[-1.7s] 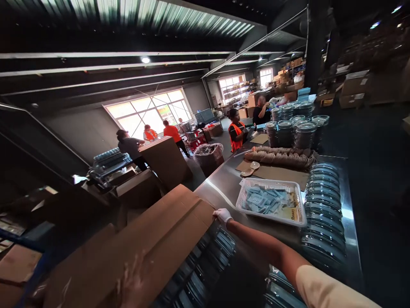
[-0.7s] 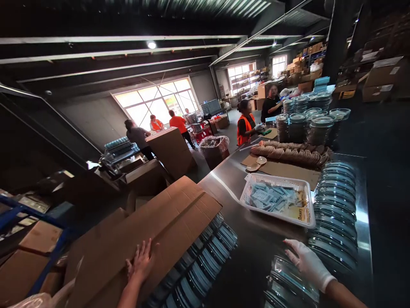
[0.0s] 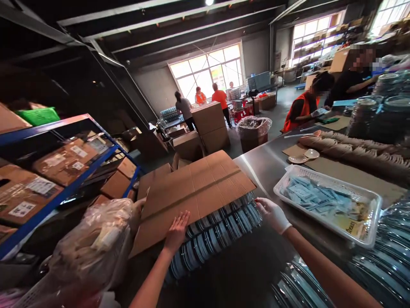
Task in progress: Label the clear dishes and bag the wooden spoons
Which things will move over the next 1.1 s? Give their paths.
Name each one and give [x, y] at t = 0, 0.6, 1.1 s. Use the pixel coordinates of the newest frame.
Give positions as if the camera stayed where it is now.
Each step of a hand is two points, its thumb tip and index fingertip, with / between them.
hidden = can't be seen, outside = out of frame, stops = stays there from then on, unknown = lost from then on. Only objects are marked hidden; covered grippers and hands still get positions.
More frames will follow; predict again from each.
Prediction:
flat brown cardboard sheet: [186, 195] [170, 189] [150, 182]
right hand: [258, 203]/[254, 201] [240, 220]/[238, 217] [228, 192]/[227, 189]

